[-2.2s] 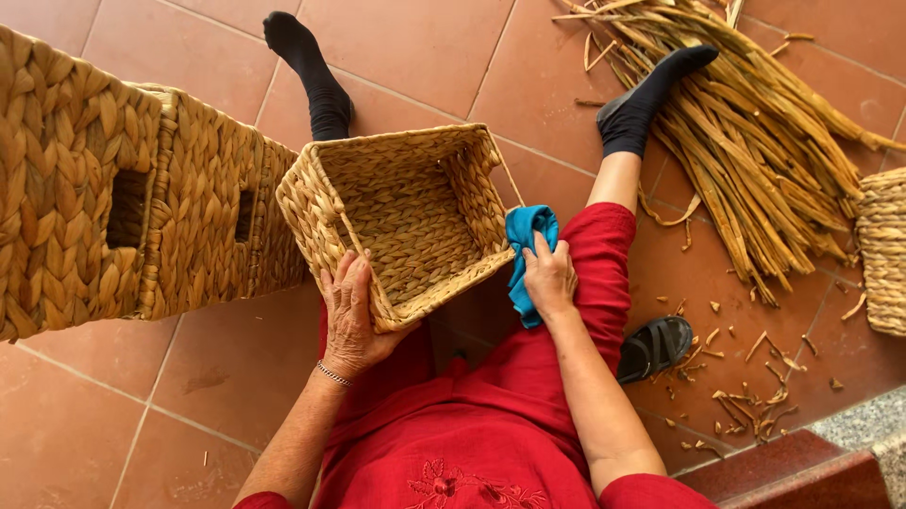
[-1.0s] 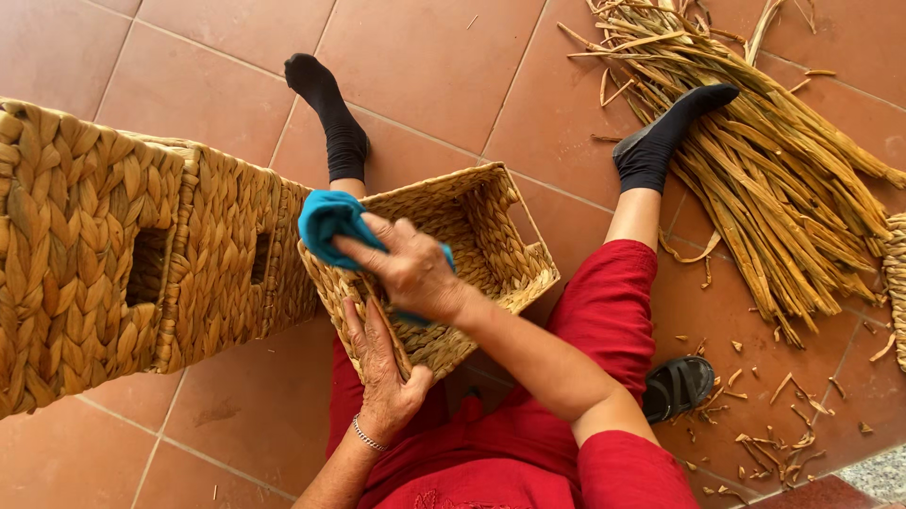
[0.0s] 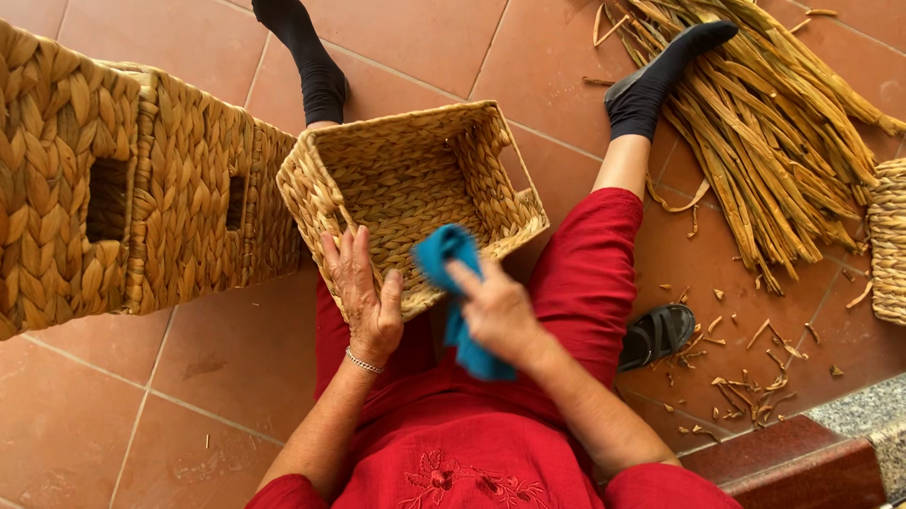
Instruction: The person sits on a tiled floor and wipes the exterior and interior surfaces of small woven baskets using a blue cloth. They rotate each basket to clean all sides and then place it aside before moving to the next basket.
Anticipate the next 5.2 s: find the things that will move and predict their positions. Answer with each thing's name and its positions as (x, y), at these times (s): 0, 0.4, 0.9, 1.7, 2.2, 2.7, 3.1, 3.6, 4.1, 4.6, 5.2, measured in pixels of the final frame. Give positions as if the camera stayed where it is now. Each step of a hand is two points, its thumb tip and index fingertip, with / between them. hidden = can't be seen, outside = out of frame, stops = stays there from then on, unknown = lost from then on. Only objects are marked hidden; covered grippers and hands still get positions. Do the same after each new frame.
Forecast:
blue cloth: (457, 290) (539, 246) (591, 221) (586, 234) (534, 159) outside outside (359, 109) (723, 173) (600, 105) (436, 222)
small woven basket: (411, 209) (405, 205) (439, 96) outside (439, 20) stops
small woven basket: outside outside outside outside outside outside outside outside (487, 122) (464, 191) (496, 188)
left hand: (395, 274)/(363, 230) (429, 303)/(422, 259) (394, 20)/(383, 54) (349, 34)/(372, 37) (170, 134)/(83, 93) unknown
right hand: (471, 298)/(456, 260) (539, 241)/(546, 216) (606, 210)/(611, 187) (595, 242)/(602, 216) (543, 145)/(541, 120) outside outside outside (722, 103)/(723, 79) (595, 109)/(602, 78) (460, 246)/(444, 209)

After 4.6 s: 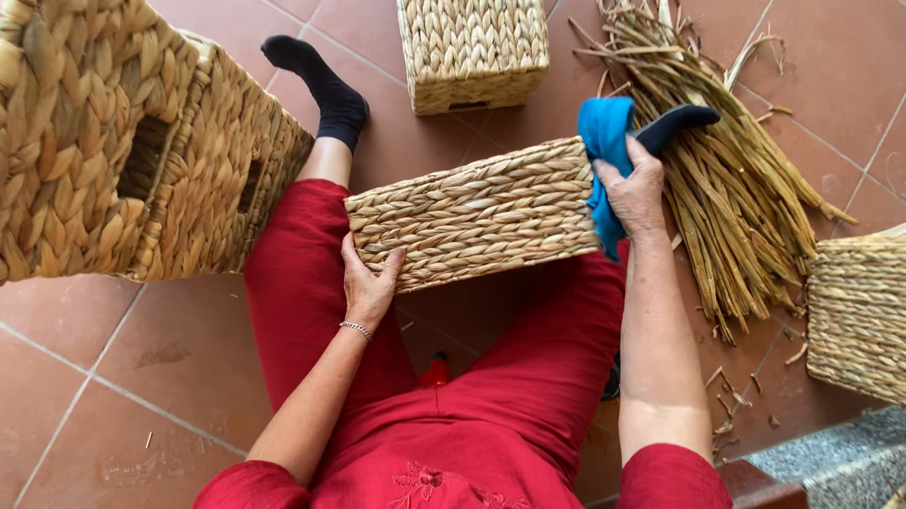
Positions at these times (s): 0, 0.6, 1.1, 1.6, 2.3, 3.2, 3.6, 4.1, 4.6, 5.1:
blue cloth: (606, 158) (446, 239) (571, 160) (544, 158) (569, 176) (566, 208) (489, 240) (428, 262) (618, 172) (459, 224)
small woven basket: (474, 215) (498, 217) (491, 222) (496, 217) (492, 224) (496, 219) (496, 215) (496, 211) (493, 218) (498, 220)
left hand: (404, 249)/(351, 223) (396, 243)/(373, 221) (411, 249)/(376, 224) (441, 305)/(378, 233) (438, 313)/(374, 235) (433, 310)/(368, 232) (433, 300)/(368, 221) (426, 302)/(360, 229) (438, 308)/(373, 231) (434, 311)/(377, 237)
right hand: (601, 161)/(610, 136) (465, 265)/(456, 229) (534, 184)/(563, 156) (544, 183)/(539, 154) (565, 197)/(562, 173) (560, 231)/(564, 207) (508, 263)/(495, 236) (455, 281)/(441, 255) (604, 185)/(613, 164) (486, 250)/(468, 227)

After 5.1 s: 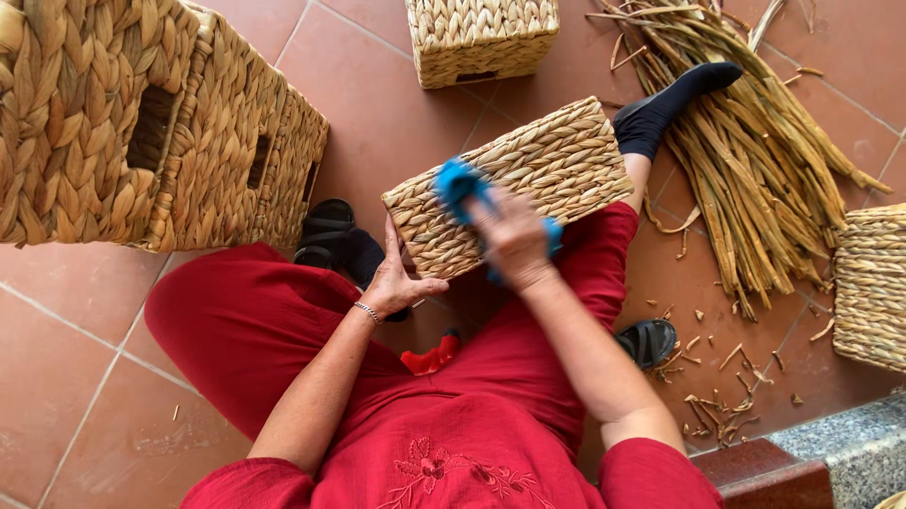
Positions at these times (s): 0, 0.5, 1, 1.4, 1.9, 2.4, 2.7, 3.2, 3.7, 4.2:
blue cloth: (467, 195) (615, 169) (601, 172) (393, 225) (497, 152) (582, 124) (383, 153) (538, 131) (565, 192) (448, 224)
small woven basket: (507, 189) (495, 197) (476, 179) (480, 178) (484, 185) (487, 182) (491, 181) (485, 182) stops
left hand: (443, 284)/(385, 212) (415, 214)/(382, 187) (425, 260)/(388, 219) (426, 270)/(396, 229) (432, 276)/(384, 219) (437, 268)/(386, 220) (436, 272)/(384, 224) (438, 270)/(385, 219) (436, 277)/(382, 214) (432, 279)/(381, 217)
right hand: (494, 221)/(476, 198) (618, 147)/(631, 127) (598, 169)/(619, 146) (419, 240)/(401, 220) (500, 178)/(495, 145) (566, 126)/(569, 101) (407, 174)/(382, 140) (535, 159)/(534, 127) (562, 213)/(553, 181) (475, 245)/(457, 219)

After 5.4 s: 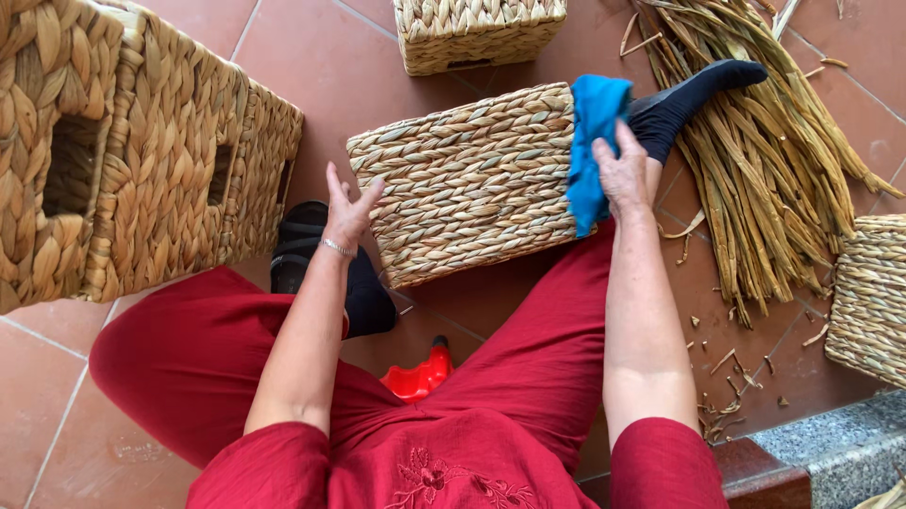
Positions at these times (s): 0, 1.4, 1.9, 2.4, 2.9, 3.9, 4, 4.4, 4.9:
blue cloth: (595, 141) (400, 209) (372, 206) (588, 119) (462, 165) (602, 126) (598, 138) (548, 218) (647, 225)
small woven basket: (470, 184) (483, 182) (485, 180) (477, 187) (479, 185) (475, 186) (475, 190) (501, 205) (495, 270)
left hand: (385, 179)/(331, 160) (419, 274)/(357, 212) (421, 269)/(360, 211) (427, 278)/(354, 209) (423, 279)/(354, 212) (340, 176)/(317, 147) (340, 156)/(334, 128) (381, 174)/(389, 169) (486, 172)/(484, 208)
right hand: (594, 136)/(611, 110) (421, 237)/(409, 209) (391, 232)/(385, 202) (543, 144)/(578, 109) (497, 197)/(479, 167) (587, 145)/(604, 109) (580, 163)/(599, 130) (534, 231)/(564, 212) (615, 248)/(661, 230)

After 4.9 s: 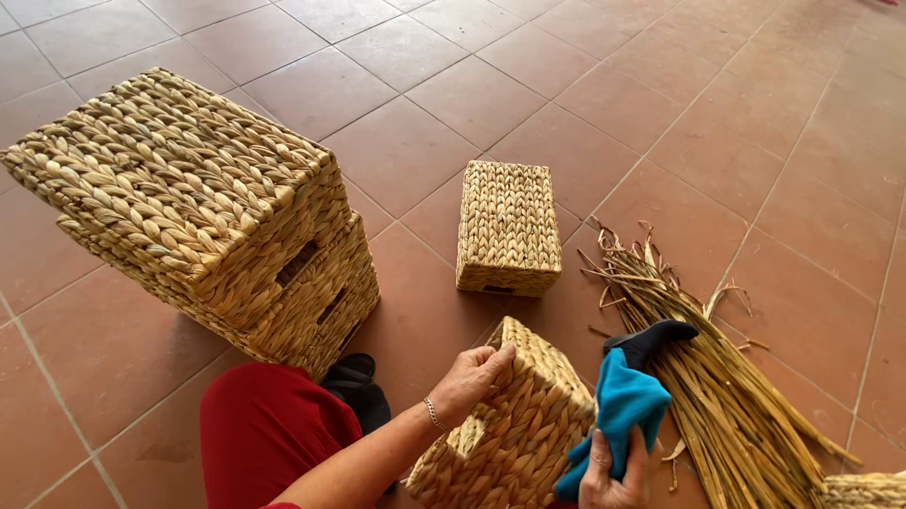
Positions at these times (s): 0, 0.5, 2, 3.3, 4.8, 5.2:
blue cloth: (620, 410) (579, 336) (515, 313) (541, 328) (531, 314) (471, 413)
small woven basket: (507, 421) (516, 394) (511, 389) (512, 382) (516, 381) (519, 371)
left hand: (510, 345)/(505, 372) (479, 381)/(488, 388) (461, 363)/(480, 382) (465, 367)/(482, 387) (471, 371)/(473, 398) (453, 369)/(474, 394)
right hand: (599, 426)/(631, 416) (570, 366)/(573, 338) (509, 346)/(517, 314) (543, 360)/(542, 330) (543, 346)/(534, 317) (489, 448)/(476, 411)

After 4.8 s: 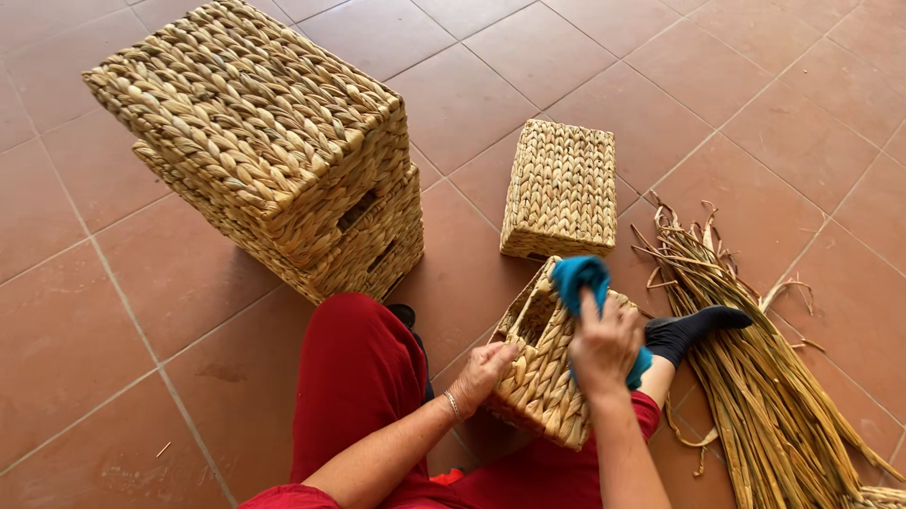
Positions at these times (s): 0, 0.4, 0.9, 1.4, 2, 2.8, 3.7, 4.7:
blue cloth: (582, 288) (511, 379) (587, 271) (540, 334) (512, 378) (528, 384) (562, 363) (599, 318)
left hand: (512, 337)/(512, 365) (493, 333)/(512, 360) (494, 330)/(502, 368) (492, 333)/(519, 359) (493, 333)/(513, 352) (507, 340)/(525, 355) (511, 337)/(521, 356) (512, 335)/(525, 349)
right hand: (591, 322)/(585, 292) (525, 414)/(517, 377) (585, 302)/(586, 275) (559, 372)/(546, 337) (525, 414)/(514, 378) (545, 419)/(534, 383) (572, 401)/(567, 363) (596, 351)/(598, 321)

